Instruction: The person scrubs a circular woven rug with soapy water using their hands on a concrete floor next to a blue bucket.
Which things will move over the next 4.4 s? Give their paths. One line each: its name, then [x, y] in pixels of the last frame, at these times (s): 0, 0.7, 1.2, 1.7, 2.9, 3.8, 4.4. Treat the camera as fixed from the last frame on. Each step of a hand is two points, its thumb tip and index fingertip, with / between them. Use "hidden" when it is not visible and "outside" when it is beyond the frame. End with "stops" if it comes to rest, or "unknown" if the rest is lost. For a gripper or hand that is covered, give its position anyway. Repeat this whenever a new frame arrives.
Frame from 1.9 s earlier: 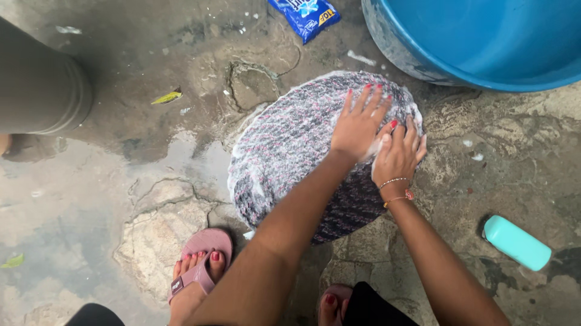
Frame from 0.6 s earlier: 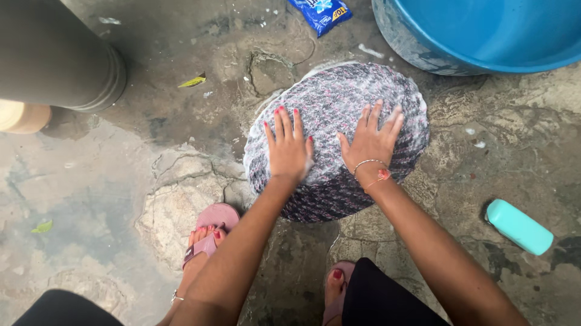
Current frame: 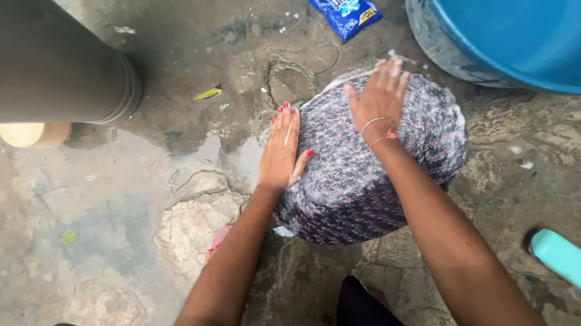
left hand: [310, 151]/[291, 111] [287, 149]/[261, 118] [272, 143]/[242, 116] [310, 159]/[295, 124] [399, 152]/[406, 118] [408, 132]/[419, 100] [341, 134]/[340, 102]
right hand: [345, 86]/[383, 60] [368, 106]/[396, 65] [279, 145]/[301, 103] [321, 214]/[319, 177] [411, 139]/[430, 118] [405, 141]/[422, 115] [411, 143]/[422, 118]

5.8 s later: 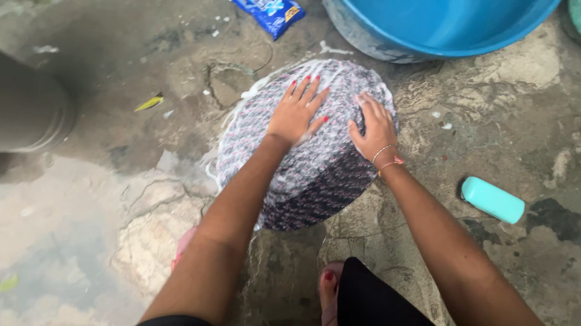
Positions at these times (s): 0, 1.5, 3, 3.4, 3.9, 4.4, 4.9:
left hand: [326, 120]/[327, 90] [311, 99]/[299, 67] [361, 93]/[357, 59] [310, 171]/[327, 148] [314, 171]/[328, 148] [346, 131]/[350, 101] [293, 155]/[290, 118]
right hand: [350, 123]/[357, 98] [352, 121]/[360, 98] [358, 113]/[362, 95] [357, 115]/[361, 98] stops

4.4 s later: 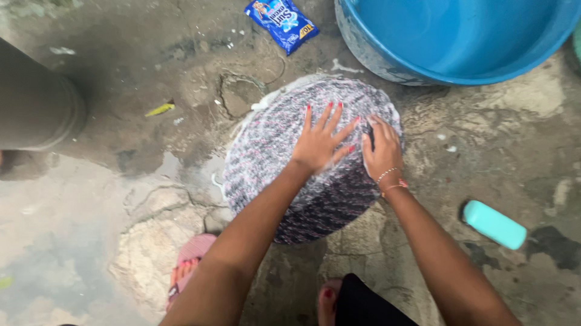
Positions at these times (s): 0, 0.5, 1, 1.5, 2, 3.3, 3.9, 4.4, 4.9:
left hand: [352, 149]/[358, 120] [299, 170]/[298, 134] [340, 137]/[342, 103] [330, 148]/[336, 112] [248, 191]/[269, 162] [298, 86]/[290, 105] [287, 127]/[292, 114] [276, 142]/[263, 106] [249, 135]/[247, 105]
right hand: [365, 135]/[369, 118] [366, 137]/[369, 120] [366, 135]/[370, 117] [365, 136]/[369, 119] [360, 148]/[362, 115] [289, 107]/[285, 87] [262, 150]/[281, 123] [282, 107]/[310, 85] [307, 100]/[346, 85]

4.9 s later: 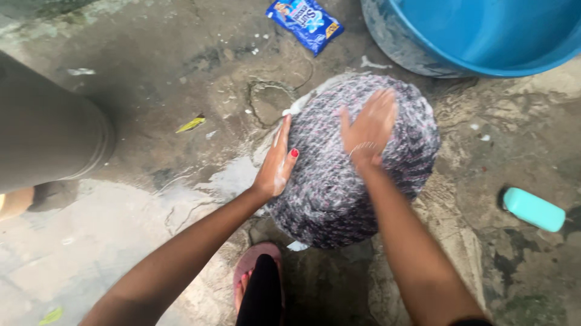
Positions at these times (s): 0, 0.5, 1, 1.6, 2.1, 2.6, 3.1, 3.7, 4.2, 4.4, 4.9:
oval woven rug: [350, 160] [350, 160] [350, 162] [335, 147] [333, 141] [317, 139] [252, 131] [256, 127] [257, 131] [267, 138] [269, 143]
left hand: [298, 151]/[287, 119] [211, 152]/[238, 157] [277, 155]/[268, 152] [269, 115]/[259, 112] [314, 204]/[314, 171] [265, 186]/[274, 182] [235, 117]/[216, 84] [214, 152]/[203, 113] [223, 158]/[216, 136] [249, 179]/[234, 162] [255, 180]/[238, 136]
right hand: [342, 107]/[383, 89] [270, 169]/[273, 134] [349, 221]/[338, 242] [290, 208]/[330, 192] [352, 142]/[395, 137] [363, 190]/[362, 193] [254, 87]/[246, 51] [314, 171]/[332, 139] [321, 140]/[344, 116] [336, 118]/[346, 88] [291, 177]/[329, 158]

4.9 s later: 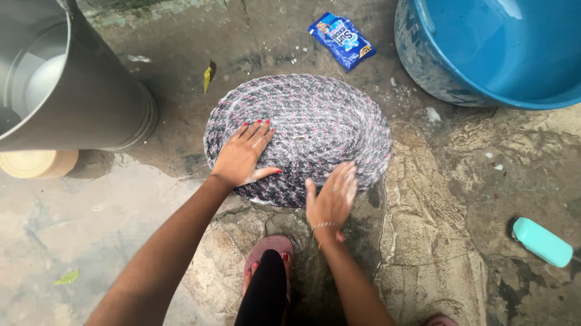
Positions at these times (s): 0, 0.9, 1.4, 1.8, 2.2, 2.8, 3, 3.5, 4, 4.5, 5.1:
oval woven rug: [298, 140] [298, 140] [298, 140] [294, 141] [299, 136] [301, 138] [325, 155] [341, 159] stops
left hand: [279, 172]/[270, 129] [277, 169]/[269, 132] [278, 170]/[268, 133] [267, 153]/[254, 119] [244, 131]/[217, 109] [242, 144]/[228, 111] [278, 151]/[254, 125] [283, 154]/[267, 123] [282, 151]/[258, 122] [287, 163]/[269, 130] [291, 170]/[268, 131]
right hand: [311, 174]/[349, 162] [344, 195]/[364, 161] [361, 151]/[392, 135] [324, 187]/[349, 164] [339, 126]/[374, 112] [296, 112]/[328, 88] [325, 127]/[360, 109] [313, 129]/[340, 105] [296, 163]/[282, 160] [369, 118]/[384, 104] [313, 162]/[322, 126]

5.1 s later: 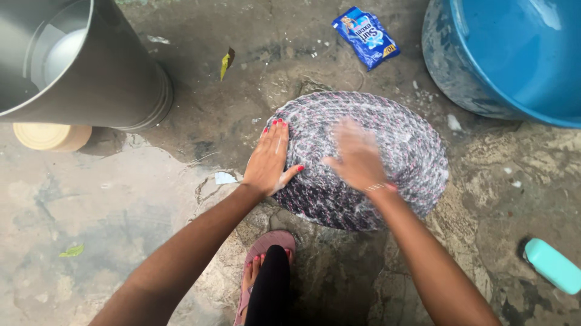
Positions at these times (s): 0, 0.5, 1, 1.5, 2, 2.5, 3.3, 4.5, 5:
oval woven rug: [354, 160] [354, 160] [354, 160] [343, 147] [330, 131] [330, 131] [330, 131] [332, 155] [330, 157]
left hand: [303, 166]/[283, 124] [280, 138]/[276, 113] [304, 194]/[312, 161] [292, 162]/[293, 151] [282, 150]/[280, 106] [277, 128]/[281, 106] [293, 136]/[281, 108] [317, 136]/[293, 96] [315, 145]/[294, 112]
right hand: [325, 160]/[338, 124] [283, 142]/[300, 107] [374, 198]/[354, 179] [368, 154]/[411, 164] [317, 217]/[306, 184] [308, 214]/[308, 174] [384, 130]/[404, 109] [325, 204]/[337, 196] [340, 154]/[361, 127]

